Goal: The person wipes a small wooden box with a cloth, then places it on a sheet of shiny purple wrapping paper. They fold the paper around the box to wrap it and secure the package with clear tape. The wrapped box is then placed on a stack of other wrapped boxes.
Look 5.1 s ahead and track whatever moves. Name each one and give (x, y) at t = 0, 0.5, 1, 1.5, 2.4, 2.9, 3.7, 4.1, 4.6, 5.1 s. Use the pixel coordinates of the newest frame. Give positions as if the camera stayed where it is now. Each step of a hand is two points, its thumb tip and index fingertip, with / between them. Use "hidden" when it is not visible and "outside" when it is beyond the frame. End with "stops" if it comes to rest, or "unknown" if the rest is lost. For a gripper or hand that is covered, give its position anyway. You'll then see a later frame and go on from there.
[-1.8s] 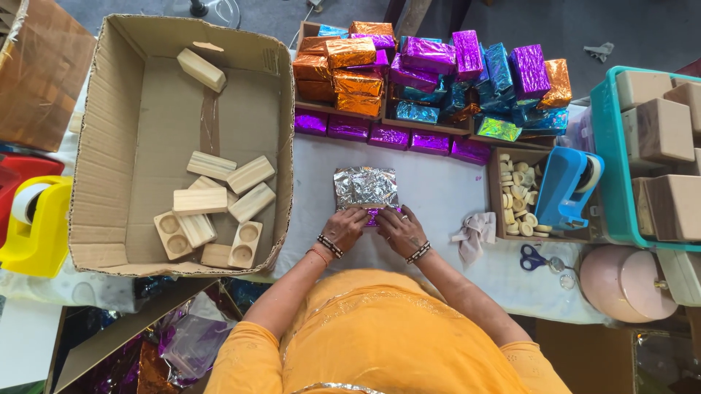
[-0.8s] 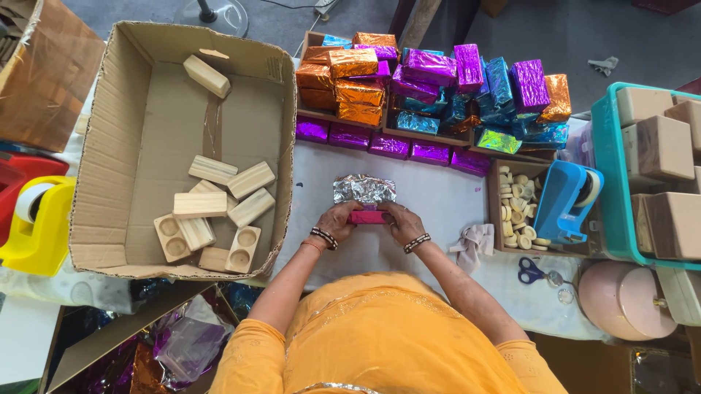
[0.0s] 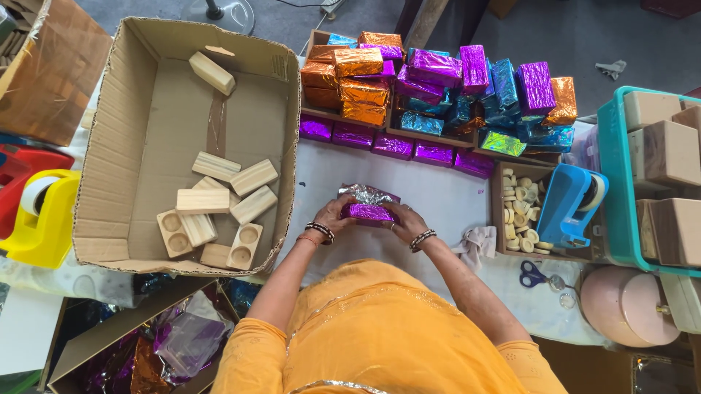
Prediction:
small box in shiny purple wrapping paper: (369, 208) (371, 215) (370, 213) (368, 210) (369, 217) (371, 214) (370, 223) (368, 221) (371, 217) (372, 211)
left hand: (356, 221)/(355, 200) (357, 211)/(355, 201) (357, 208)/(352, 189) (363, 226)/(362, 204) (356, 212)/(358, 205) (358, 213)/(363, 205) (355, 215)/(358, 200) (361, 237)/(359, 215) (352, 221)/(360, 212) (357, 209)/(360, 203)
right hand: (383, 223)/(382, 203) (384, 215)/(383, 207) (385, 211)/(384, 206) (388, 225)/(382, 206) (387, 217)/(383, 207) (392, 222)/(384, 209) (387, 218)/(384, 211) (389, 228)/(383, 216) (388, 229)/(384, 210) (395, 210)/(387, 204)

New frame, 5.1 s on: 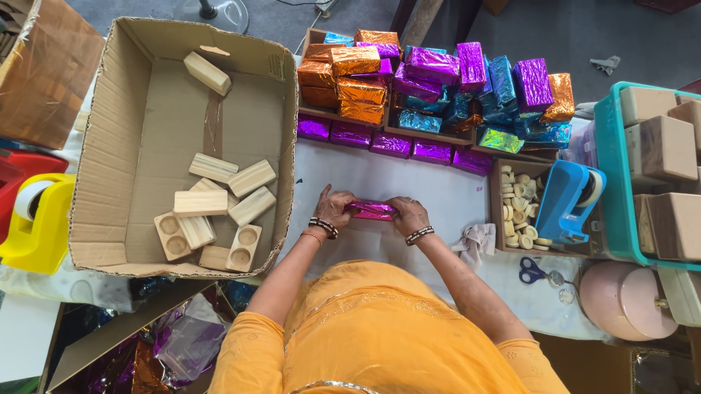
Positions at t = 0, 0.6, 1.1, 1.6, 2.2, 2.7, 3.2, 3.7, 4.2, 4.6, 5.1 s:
right hand: (393, 210)/(385, 203) (393, 210)/(386, 204) (379, 220)/(374, 205) (381, 219)/(375, 207) (398, 228)/(388, 212) (398, 217)/(401, 199) (400, 245)/(398, 221) (482, 231)/(483, 223) (591, 225)/(596, 225) (571, 215)/(569, 221) (579, 230)/(578, 231)

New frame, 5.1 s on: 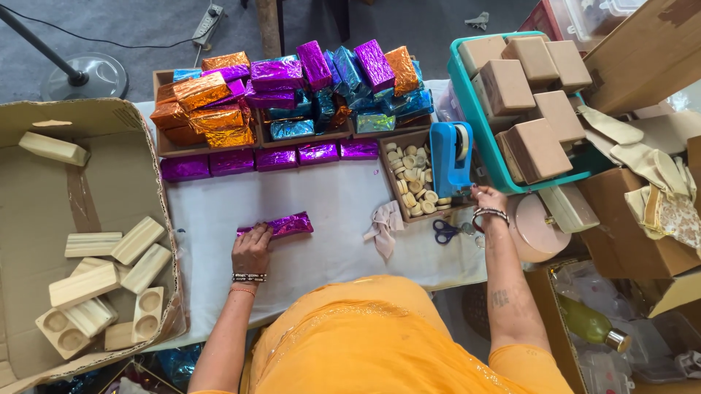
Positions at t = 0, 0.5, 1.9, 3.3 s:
right hand: (472, 185)/(473, 187) (465, 195)/(465, 199) (281, 223)/(287, 221) (290, 232)/(305, 229)

